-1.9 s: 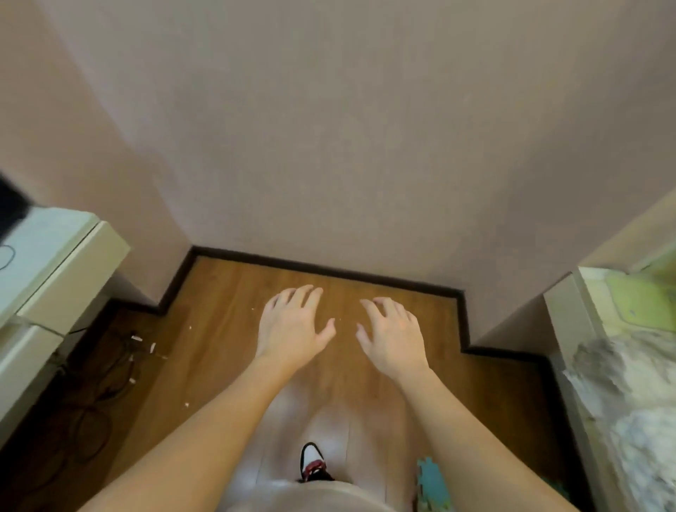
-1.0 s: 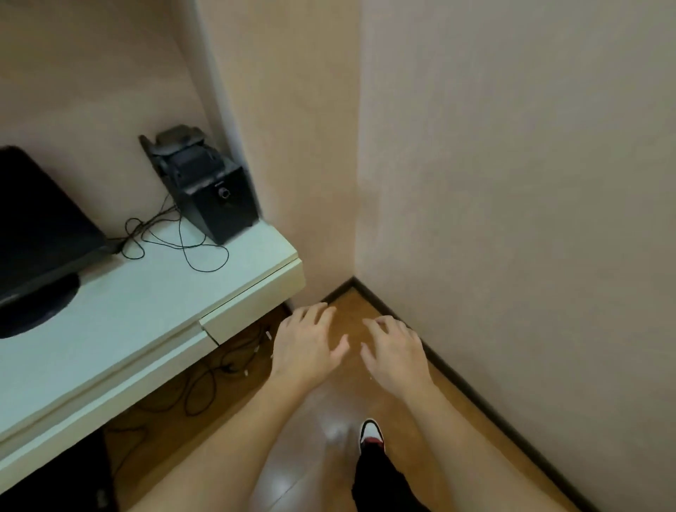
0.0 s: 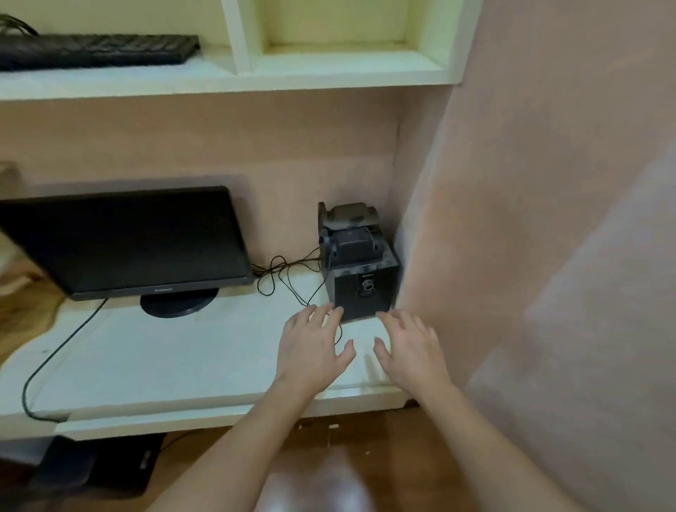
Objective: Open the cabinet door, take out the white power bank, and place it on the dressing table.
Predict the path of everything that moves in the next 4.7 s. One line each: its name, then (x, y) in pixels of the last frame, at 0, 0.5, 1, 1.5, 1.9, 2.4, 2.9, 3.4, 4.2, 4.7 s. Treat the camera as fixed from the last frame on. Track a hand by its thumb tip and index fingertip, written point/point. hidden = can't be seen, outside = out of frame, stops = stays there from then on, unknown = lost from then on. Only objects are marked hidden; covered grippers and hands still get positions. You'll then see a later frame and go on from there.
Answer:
white power bank: hidden outside outside outside outside outside outside outside (376, 261) (315, 322)
left hand: (351, 340)/(337, 311) (343, 213)/(329, 183) outside outside outside outside outside outside (368, 238)/(380, 243) (303, 303)/(310, 304)
right hand: (377, 339)/(380, 313) (357, 211)/(359, 181) outside outside outside outside outside outside (397, 262)/(399, 235) (323, 322)/(317, 324)

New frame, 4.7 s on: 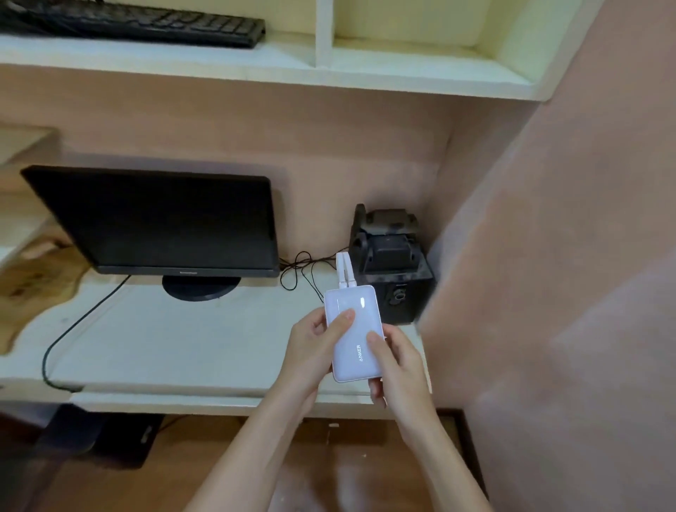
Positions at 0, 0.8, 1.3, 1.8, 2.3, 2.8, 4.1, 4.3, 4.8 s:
white power bank: (355, 333) (255, 326) (185, 440) outside hidden hidden hidden hidden hidden
left hand: (350, 313)/(354, 314) (243, 306)/(254, 314) (160, 435)/(178, 431) outside unknown
right hand: (369, 336)/(361, 337) (266, 317)/(266, 330) (196, 422)/(205, 436) outside unknown

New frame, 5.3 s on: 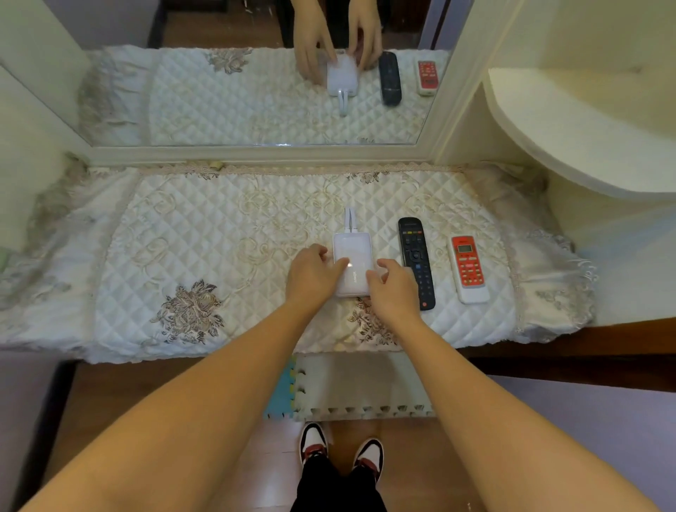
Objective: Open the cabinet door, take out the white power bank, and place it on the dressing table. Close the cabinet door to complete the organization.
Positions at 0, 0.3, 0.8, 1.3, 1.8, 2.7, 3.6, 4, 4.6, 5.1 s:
left hand: (344, 259)/(324, 252) (350, 263)/(328, 235) (395, 337)/(371, 276) (357, 374)/(335, 317) (188, 394)/(160, 343) unknown
right hand: (369, 272)/(377, 262) (386, 268)/(393, 239) (426, 332)/(443, 285) (391, 374)/(407, 325) (227, 381)/(233, 325) outside unknown

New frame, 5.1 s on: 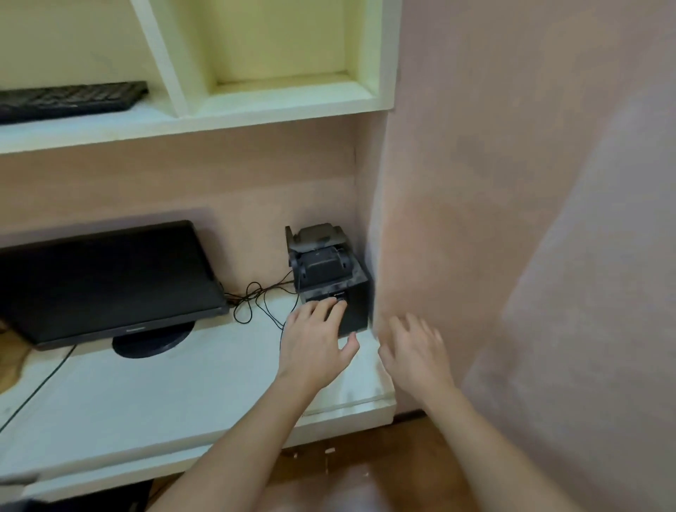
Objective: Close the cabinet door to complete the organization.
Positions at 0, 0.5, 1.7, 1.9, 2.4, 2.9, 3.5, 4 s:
left hand: (353, 333)/(341, 305) (345, 184)/(333, 150) unknown
right hand: (385, 345)/(388, 322) (397, 169)/(401, 133) unknown

